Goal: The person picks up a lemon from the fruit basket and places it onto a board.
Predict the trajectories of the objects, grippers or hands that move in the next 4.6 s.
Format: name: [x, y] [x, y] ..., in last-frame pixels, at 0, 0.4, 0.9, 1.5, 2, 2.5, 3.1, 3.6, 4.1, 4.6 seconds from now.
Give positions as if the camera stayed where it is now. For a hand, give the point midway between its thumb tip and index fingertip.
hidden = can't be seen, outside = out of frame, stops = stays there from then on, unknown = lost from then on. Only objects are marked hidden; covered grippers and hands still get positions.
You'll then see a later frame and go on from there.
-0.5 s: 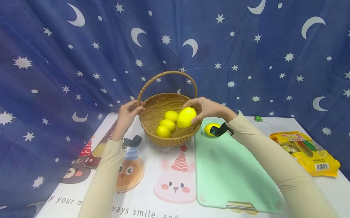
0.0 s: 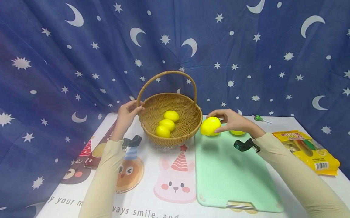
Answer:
yellow lemon: [211, 126] [218, 135] [216, 141] [214, 142] [217, 144] stops
right hand: [209, 125] [218, 134] [215, 140] [213, 141] [216, 142] [213, 143] [216, 143] stops

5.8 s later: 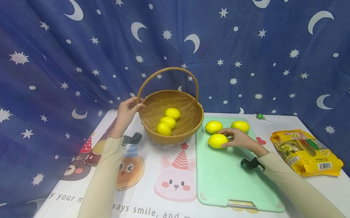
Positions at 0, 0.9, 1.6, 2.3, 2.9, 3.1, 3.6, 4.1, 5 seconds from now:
right hand: [218, 140] [219, 142] [218, 142] [220, 140] [222, 125] [215, 120] [192, 112] [171, 115] [164, 126]

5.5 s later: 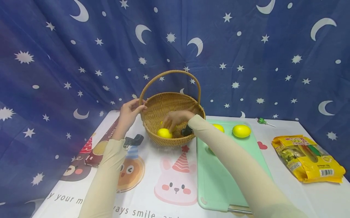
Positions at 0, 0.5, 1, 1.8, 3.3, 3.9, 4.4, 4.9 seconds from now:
yellow lemon: [165, 133] [166, 135] [168, 135] [168, 134] [174, 119] [194, 119] [218, 128] [238, 135]
right hand: [164, 131] [164, 134] [166, 134] [165, 135] [173, 117] [194, 118] [218, 127] [237, 135]

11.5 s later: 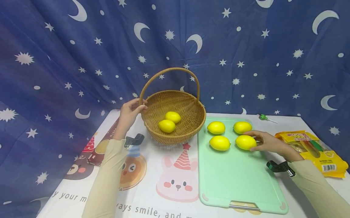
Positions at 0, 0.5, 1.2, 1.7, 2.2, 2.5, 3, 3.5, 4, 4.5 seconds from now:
right hand: [245, 141] [244, 142] [243, 143] [243, 142] [243, 143] [243, 142] [248, 137] [234, 115] [196, 107] [170, 112]

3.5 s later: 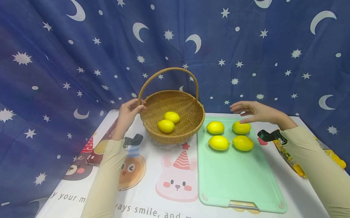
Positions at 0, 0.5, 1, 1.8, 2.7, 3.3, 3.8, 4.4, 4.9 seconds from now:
yellow lemon: [166, 126] [166, 126] [166, 126] [166, 126] [168, 132] [170, 133] [170, 131] [168, 131] [167, 130]
right hand: [233, 115] [195, 107] [169, 112] [164, 121] [168, 130] [170, 133] [170, 132] [167, 131] [166, 130]

